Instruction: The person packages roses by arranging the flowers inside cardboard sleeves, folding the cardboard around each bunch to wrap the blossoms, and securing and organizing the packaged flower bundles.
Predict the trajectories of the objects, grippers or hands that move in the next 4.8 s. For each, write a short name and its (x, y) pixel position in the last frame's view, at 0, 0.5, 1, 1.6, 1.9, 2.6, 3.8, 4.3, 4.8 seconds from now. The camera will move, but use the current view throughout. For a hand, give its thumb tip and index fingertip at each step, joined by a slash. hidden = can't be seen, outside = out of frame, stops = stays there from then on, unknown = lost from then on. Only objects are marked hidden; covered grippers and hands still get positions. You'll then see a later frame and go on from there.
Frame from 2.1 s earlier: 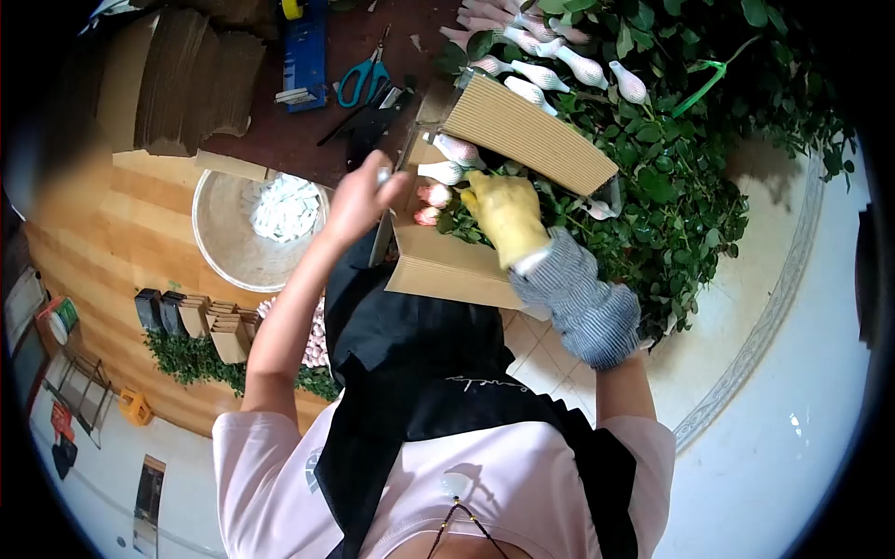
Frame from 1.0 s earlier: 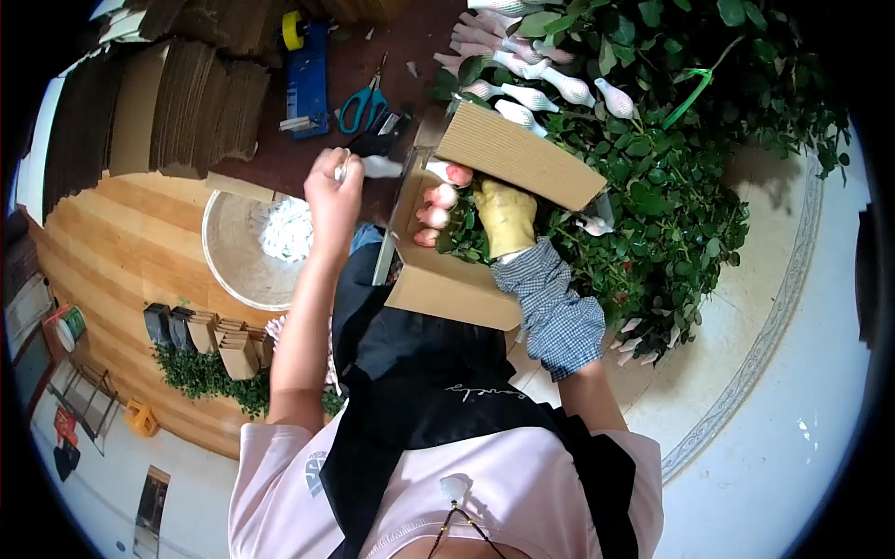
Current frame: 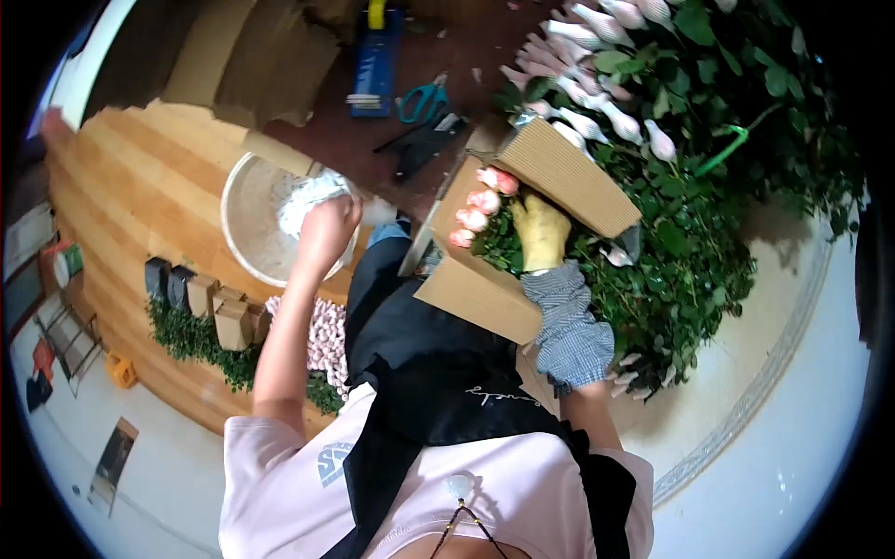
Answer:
left hand: (361, 200)/(348, 212) (367, 209)/(370, 207) (437, 209)/(441, 208) (465, 220)/(466, 205) (465, 236)/(468, 220) (478, 238)/(481, 220) (488, 204)/(480, 180) stops
right hand: (514, 201)/(526, 192) (514, 201)/(530, 208) (480, 236)/(483, 226) (471, 245)/(487, 229) (509, 223)/(509, 224) (507, 217)/(517, 211) (494, 222)/(509, 211) (497, 206)/(494, 185) (500, 221)/(504, 198)

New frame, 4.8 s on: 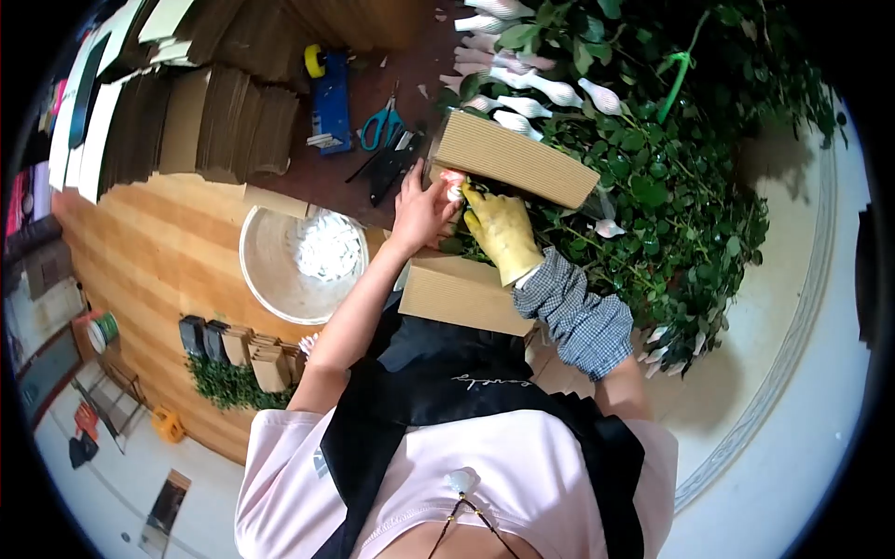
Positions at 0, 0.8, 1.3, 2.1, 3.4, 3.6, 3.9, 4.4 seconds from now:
large corrugated cardboard sheet: hidden hidden hidden hidden (539, 115) (536, 119) (520, 120) (508, 147)
folded corrugated cardboard wrapper: (482, 240) (482, 240) (482, 240) (482, 240) (470, 288) stops
left hand: (456, 205)/(445, 182) (374, 206)/(374, 199) (421, 206)/(433, 213) (464, 220)/(463, 225) (435, 224)/(419, 230) (444, 223)/(420, 227) (431, 227)/(406, 225) (494, 183)/(487, 173)
right hand: (469, 218)/(469, 196) (466, 205)/(472, 192) (463, 199)/(473, 200) outside (478, 248)/(473, 207) (470, 247)/(461, 191) (465, 231)/(457, 188) (467, 231)/(462, 194)

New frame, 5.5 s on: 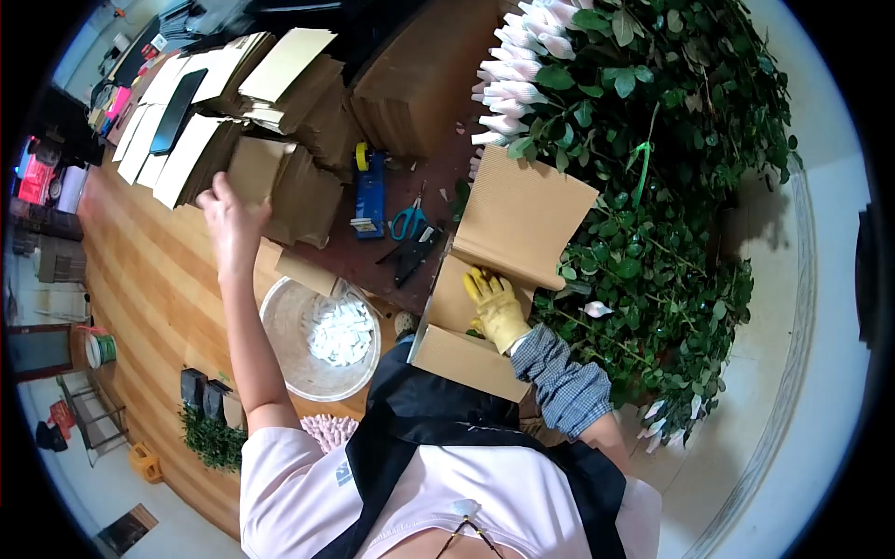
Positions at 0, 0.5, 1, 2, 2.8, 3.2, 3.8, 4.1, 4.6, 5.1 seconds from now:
large corrugated cardboard sheet: (515, 235) (517, 232) (523, 224) (528, 223) stops
small cardboard strip: (252, 170) (437, 311) (467, 292) (485, 290) (501, 282) stops
long-stemmed pink rose: hidden hidden hidden hidden (523, 331) (534, 323) (537, 325) (518, 313) (527, 316) (529, 314)
long-stemmed pink rose: hidden hidden hidden hidden hidden hidden (713, 235) (523, 335) stops
left hand: (262, 200)/(219, 173) (429, 314)/(437, 308) (462, 297)/(444, 294) (468, 324)/(467, 308) (475, 283)/(471, 293) (466, 313)/(472, 294) (469, 313)/(474, 293) (468, 300)/(472, 282) (456, 316)/(480, 281) (452, 306)/(477, 275)
right hand: (472, 324)/(469, 275) (472, 310)/(471, 275) (490, 310)/(486, 281) (592, 286)/(595, 263) (530, 338)/(530, 322) (638, 251)/(647, 235) (707, 296)/(715, 279) (588, 351)/(580, 332) (551, 349)/(549, 347) (642, 300)/(649, 296)

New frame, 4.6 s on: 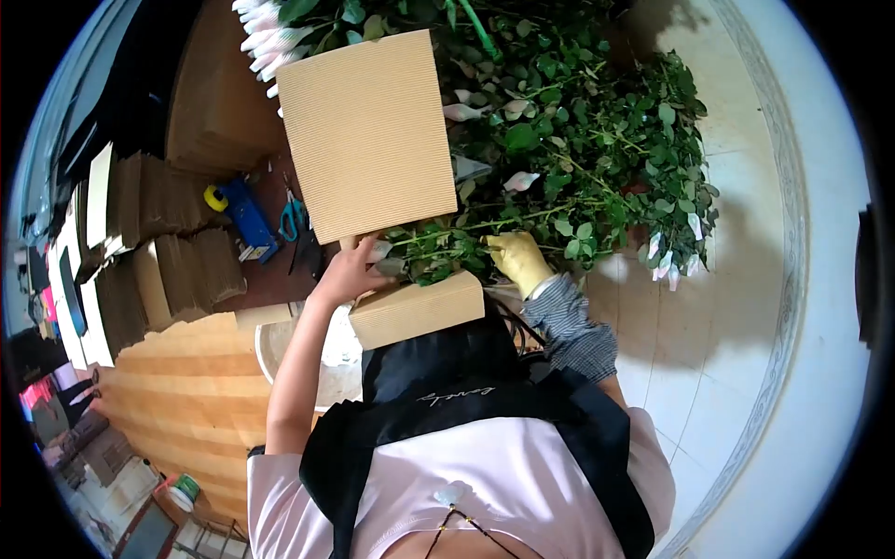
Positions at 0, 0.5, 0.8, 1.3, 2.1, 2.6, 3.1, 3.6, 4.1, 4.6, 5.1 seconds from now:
long-stemmed pink rose: (517, 115) (534, 117) (565, 163) (452, 269) (456, 266) (447, 268) (452, 266) (451, 268) stops
long-stemmed pink rose: hidden hidden hidden hidden (568, 75) (433, 234) (448, 231) (444, 230) (445, 231) hidden hidden
long-stemmed pink rose: hidden hidden hidden hidden hidden hidden (429, 125) (392, 112) stops
long-stemmed pink rose: hidden hidden hidden hidden hidden hidden hidden (522, 132) (553, 114) (477, 243) (445, 240)
white foam net sleeve: (461, 112) (473, 101) (520, 148) (389, 284) (393, 282) (395, 281) (390, 282) (390, 284) (394, 282) hidden hidden
white foam net sleeve: hidden hidden hidden hidden hidden hidden (360, 114) (329, 125) stops
left hand: (377, 276)/(378, 229) (370, 269)/(373, 225) (372, 266)/(375, 231) (377, 275)/(378, 233) (375, 276)/(371, 231) (377, 277)/(371, 255) (374, 275)/(373, 235) (372, 276)/(373, 234) (373, 276)/(371, 237) stops
right hand: (497, 248)/(494, 247) (564, 146)/(570, 138) (582, 189)/(583, 181) (473, 257)/(474, 263) (634, 100)/(634, 85) (517, 233)/(490, 216) (517, 102)/(500, 73) (552, 140)/(549, 118) (665, 157)/(665, 131) (590, 232)/(584, 213) (521, 216)/(519, 204)

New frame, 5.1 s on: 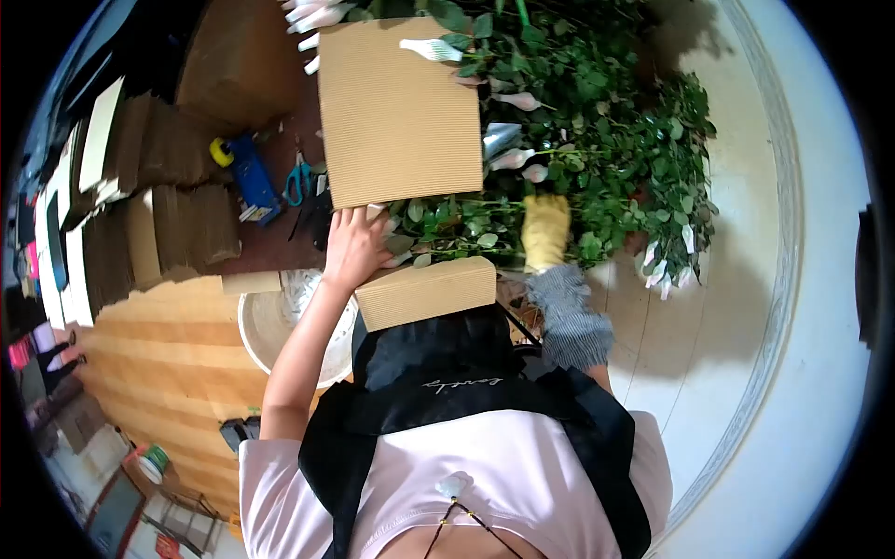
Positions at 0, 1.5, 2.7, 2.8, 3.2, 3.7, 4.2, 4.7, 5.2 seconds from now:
long-stemmed pink rose: (456, 250) hidden hidden hidden (411, 248) (432, 251) (424, 250) stops
long-stemmed pink rose: (496, 60) (527, 104) (437, 206) (425, 205) (418, 199) (418, 199) (418, 199) (434, 203) (431, 199)
long-stemmed pink rose: (459, 221) (449, 198) hidden hidden hidden hidden hidden hidden hidden
white foam net sleeve: hidden hidden hidden hidden (370, 257) (359, 257) (351, 250) hidden hidden
white foam net sleeve: (432, 49) (448, 93) (369, 204) (358, 205) (347, 203) stops
white foam net sleeve: hidden hidden hidden hidden hidden hidden (367, 215) (367, 216) (327, 231)
left hand: (386, 255)/(386, 214) (382, 250)/(382, 211) (384, 249)/(397, 211) (382, 252)/(392, 217) (341, 245)/(343, 244) (337, 257)/(342, 263) (354, 239)/(355, 244) (372, 222)/(362, 218) (340, 226)/(339, 229)
right hand: (534, 207)/(533, 195) (612, 120)/(602, 110) (493, 221)/(489, 199) (485, 227)/(481, 195) (393, 253)/(377, 238) (416, 255)/(421, 253) (420, 235)/(423, 232) (413, 221)/(422, 214) (421, 211)/(426, 202)

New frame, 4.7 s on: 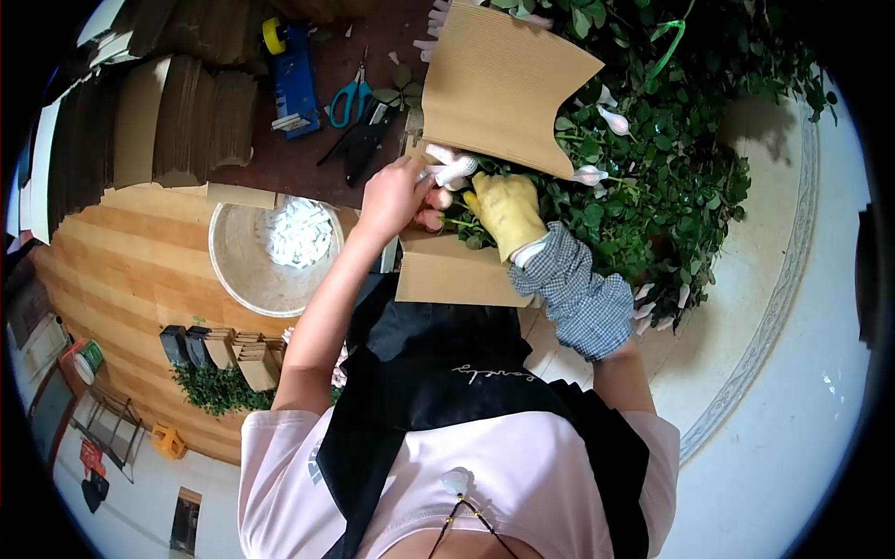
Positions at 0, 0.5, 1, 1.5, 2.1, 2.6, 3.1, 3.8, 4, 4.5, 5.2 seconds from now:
white foam net sleeve: (454, 170) (454, 170) (455, 163) (406, 184) hidden hidden hidden hidden hidden hidden hidden
white foam net sleeve: (431, 173) (378, 173) hidden hidden hidden hidden hidden hidden hidden hidden hidden
white foam net sleeve: (441, 154) (441, 154) (441, 154) (441, 154) (282, 221) hidden hidden hidden hidden hidden hidden
left hand: (432, 180)/(420, 171) (394, 173)/(389, 174) (438, 169)/(436, 159) (420, 182)/(404, 182) (306, 232)/(291, 222) (407, 197)/(411, 187) (433, 229)/(435, 205) (432, 228)/(427, 210) (430, 230)/(425, 212) (418, 207)/(418, 190) (435, 177)/(429, 154)
right hand: (472, 194)/(482, 189) (486, 188)/(494, 180) (484, 176)/(487, 177) (487, 176)/(489, 175) (483, 192)/(485, 176) (443, 229)/(455, 213) (444, 230)/(457, 213) (448, 193)/(459, 190) (463, 187)/(468, 175) (466, 185)/(467, 170) (458, 164)/(473, 167)

